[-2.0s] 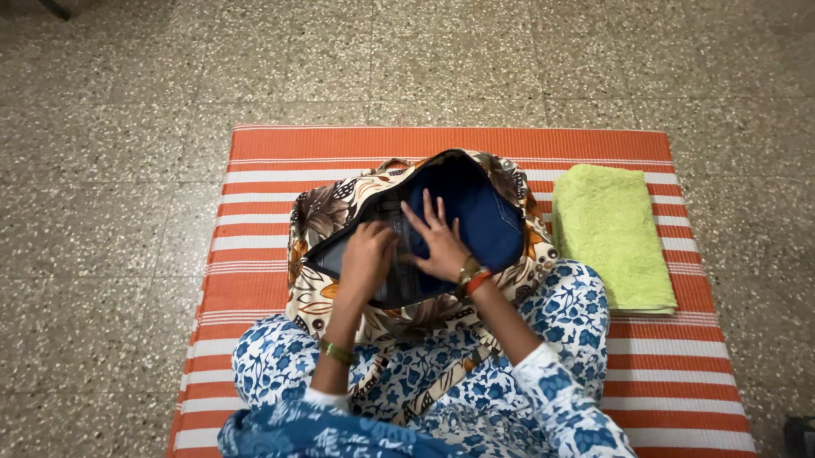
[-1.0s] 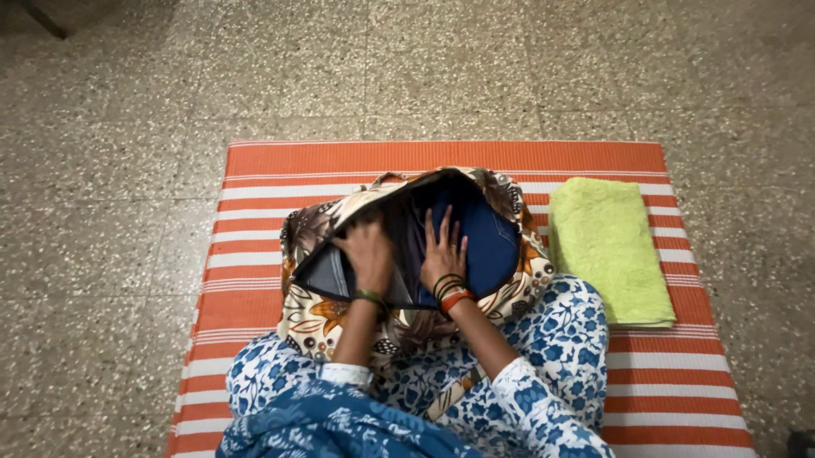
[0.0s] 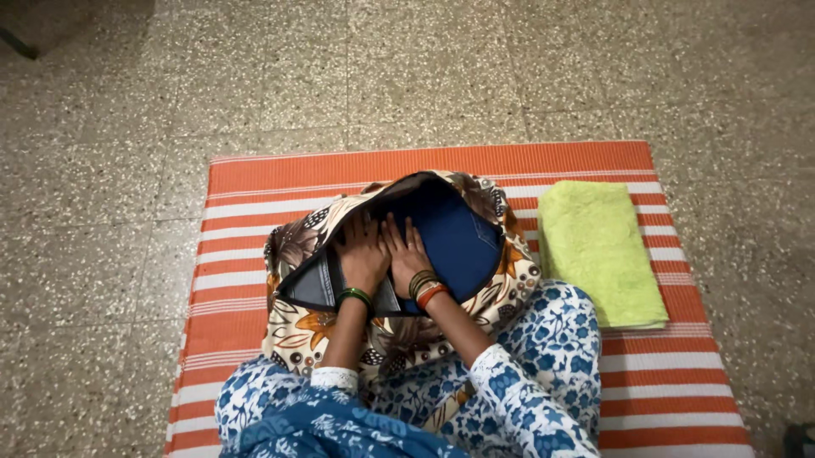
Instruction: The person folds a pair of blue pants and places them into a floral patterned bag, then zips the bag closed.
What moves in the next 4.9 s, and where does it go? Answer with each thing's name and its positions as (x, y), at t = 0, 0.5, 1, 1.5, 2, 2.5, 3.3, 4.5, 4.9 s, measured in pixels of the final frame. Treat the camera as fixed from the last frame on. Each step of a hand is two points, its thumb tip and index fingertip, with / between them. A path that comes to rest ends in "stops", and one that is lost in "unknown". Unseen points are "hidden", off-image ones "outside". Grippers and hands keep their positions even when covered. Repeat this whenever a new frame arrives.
left hand: (382, 236)/(373, 218) (393, 241)/(375, 221) (435, 288)/(411, 231) (433, 283)/(422, 241) (463, 308)/(489, 279) (468, 290)/(484, 270) (382, 251)/(361, 220) (386, 232)/(364, 205) (374, 239)/(348, 227)
right hand: (398, 275)/(381, 226) (429, 314)/(443, 236) (421, 314)/(445, 233) (490, 258)/(491, 261) (484, 285)/(485, 290) (459, 273)/(464, 287) (391, 274)/(383, 235) (389, 256)/(387, 226) (389, 260)/(388, 227)

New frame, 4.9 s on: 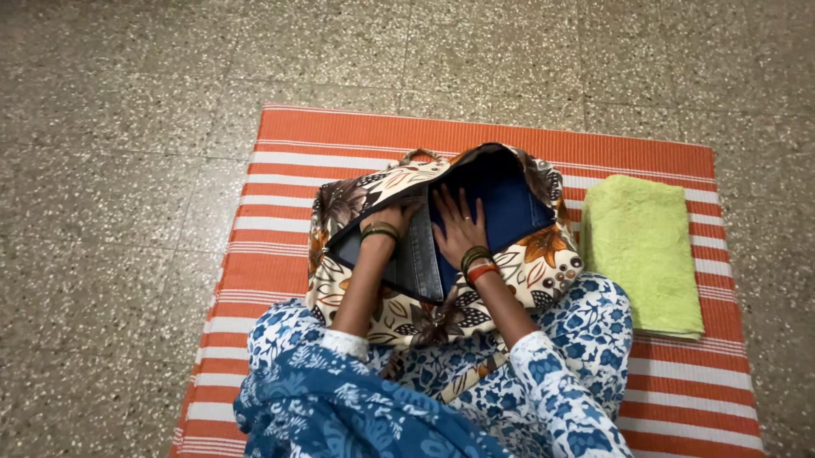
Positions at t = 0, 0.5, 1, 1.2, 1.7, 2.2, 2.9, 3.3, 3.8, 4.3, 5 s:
folded grey jeans: (399, 251) (399, 251) (399, 251) (399, 251) (399, 251) (388, 251) (394, 245) (385, 239) stops
folded charcoal black garment: hidden hidden hidden hidden hidden hidden (421, 246) (421, 246) (421, 246) (409, 241) (401, 242)
left hand: (420, 203)/(395, 188) (353, 255)/(350, 248) (418, 307)/(407, 287) (412, 332)/(411, 307) (409, 329)/(406, 320) (397, 293)/(390, 295) (396, 254)/(381, 252) (386, 258)/(369, 234) (377, 256)/(367, 234) (380, 256)/(369, 231) (383, 255)/(370, 227)
right hand: (434, 225)/(438, 192) (410, 275)/(436, 244) (436, 312)/(449, 296) (433, 309)/(451, 294) (433, 301)/(440, 286) (408, 305)/(426, 293) (394, 308)/(399, 280) (370, 310)/(383, 287) (433, 272)/(432, 251) (408, 271)/(423, 238) (408, 250)/(413, 224)

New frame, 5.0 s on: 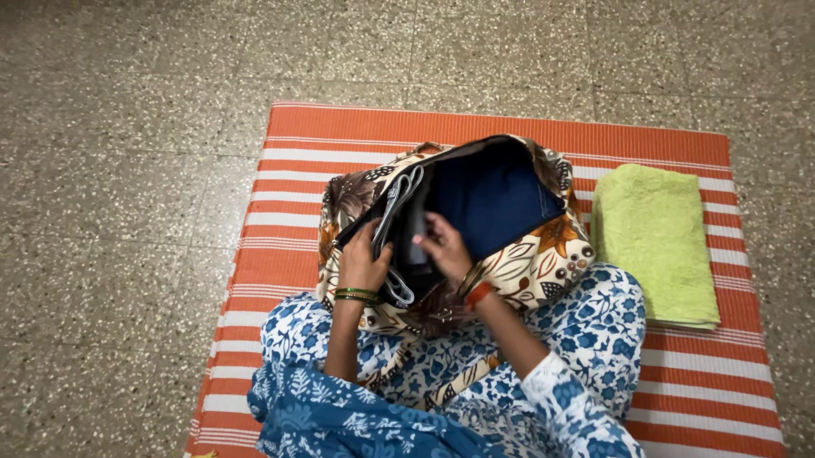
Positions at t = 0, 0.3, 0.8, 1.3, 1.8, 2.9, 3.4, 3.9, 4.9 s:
folded navy blue pants: (490, 202) (490, 202) (490, 202) (490, 202) (493, 210) (493, 221) (493, 227) (489, 232) (497, 218)
folded grey jeans: (391, 229) (387, 226) (404, 232) (405, 239) (405, 226) stops
left hand: (390, 244)/(377, 217) (386, 241)/(372, 214) (442, 240)/(439, 206) (441, 243)/(440, 206) (458, 188)/(438, 163) (480, 185)/(467, 153) (481, 217)/(476, 209) (480, 208)/(475, 189) (489, 209)/(475, 197)
right hand: (414, 240)/(419, 214) (393, 270)/(398, 228) (445, 237)/(436, 230) (443, 244)/(440, 243) (488, 248)/(490, 227) (498, 212)/(495, 204) (487, 191)/(488, 178) (490, 197)/(507, 189) (502, 255)/(505, 251)

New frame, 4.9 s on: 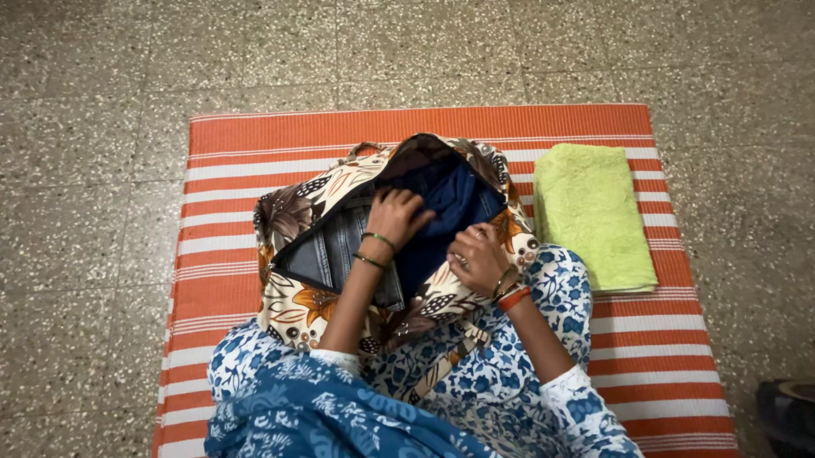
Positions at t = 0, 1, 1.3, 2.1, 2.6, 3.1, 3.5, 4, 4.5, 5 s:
folded navy blue pants: (442, 223) (432, 224) (434, 224) (444, 229) (446, 226) (438, 223) (425, 224) (424, 225) (438, 238) (431, 240)
left hand: (433, 213)/(419, 202) (460, 302)/(473, 238) (451, 299)/(476, 233) (435, 204)/(429, 176) (436, 199)/(425, 167) (424, 182)/(391, 161) (403, 181)/(375, 158) (402, 188)/(377, 158) (409, 234)/(423, 210) (426, 219)/(408, 180)
right hand: (452, 258)/(455, 254) (491, 311)/(479, 301) (490, 308)/(481, 302) (483, 307)/(484, 304) (461, 287)/(462, 282) (455, 213)/(487, 183) (461, 211)/(473, 184) (460, 224)/(463, 193) (459, 209)/(423, 179) (456, 218)/(446, 199)

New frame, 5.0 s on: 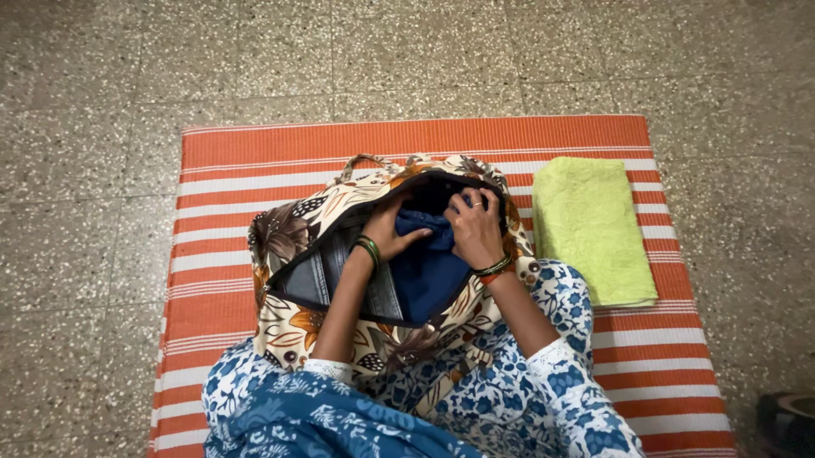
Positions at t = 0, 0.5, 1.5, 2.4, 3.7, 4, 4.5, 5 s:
folded grey jeans: (340, 274) (340, 274) (340, 274) (340, 274) (345, 296) (342, 294) (310, 281) (323, 303)
left hand: (428, 235)/(409, 195) (428, 253)/(416, 217) (369, 217)/(348, 204) (374, 245)/(346, 211) (354, 362)/(335, 356) (353, 358)/(340, 355) (341, 361)/(292, 313) (324, 342)/(296, 320)
right hand: (458, 234)/(448, 215) (457, 233)/(448, 216) (395, 256)/(410, 210) (396, 247)/(407, 209) (377, 341)/(399, 312) (378, 336)/(382, 318) (318, 272)/(317, 274) (339, 299)/(339, 289)

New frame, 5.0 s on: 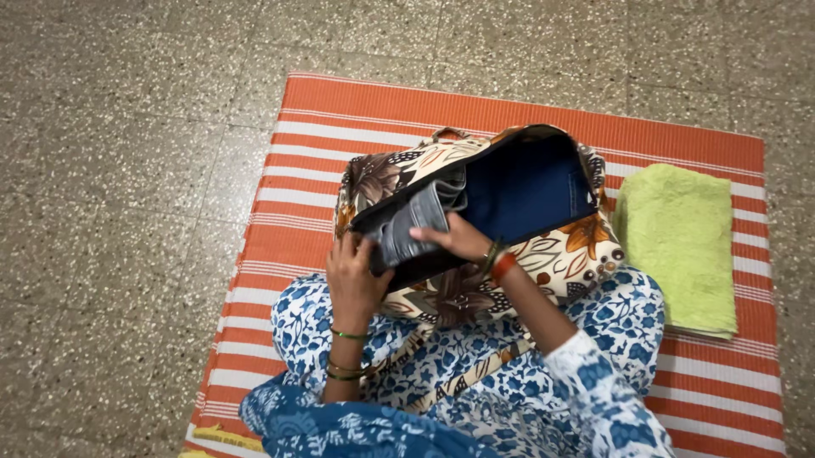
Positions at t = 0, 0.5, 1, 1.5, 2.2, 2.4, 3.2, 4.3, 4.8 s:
folded grey jeans: (415, 221) (429, 223) (430, 221) (426, 229) (423, 227) (425, 226) (430, 220) (443, 201) (439, 199)
folded charcoal black garment: (424, 268) hidden hidden hidden hidden hidden (399, 247) (422, 212) (418, 203)
left hand: (390, 271)/(371, 244) (388, 262)/(386, 256) (362, 256)/(356, 239) (359, 257)/(344, 244) (361, 253)/(363, 245) (355, 251)/(358, 239) (375, 249)/(359, 203) (429, 275)/(423, 236) (432, 275)/(424, 251)
right hand: (415, 234)/(412, 229) (396, 259)/(390, 235) (374, 259)/(364, 244) (370, 265)/(367, 255) (372, 268)/(371, 253) (385, 258)/(379, 248) (411, 225)/(408, 212) (436, 217)/(438, 190) (448, 214)/(446, 188)

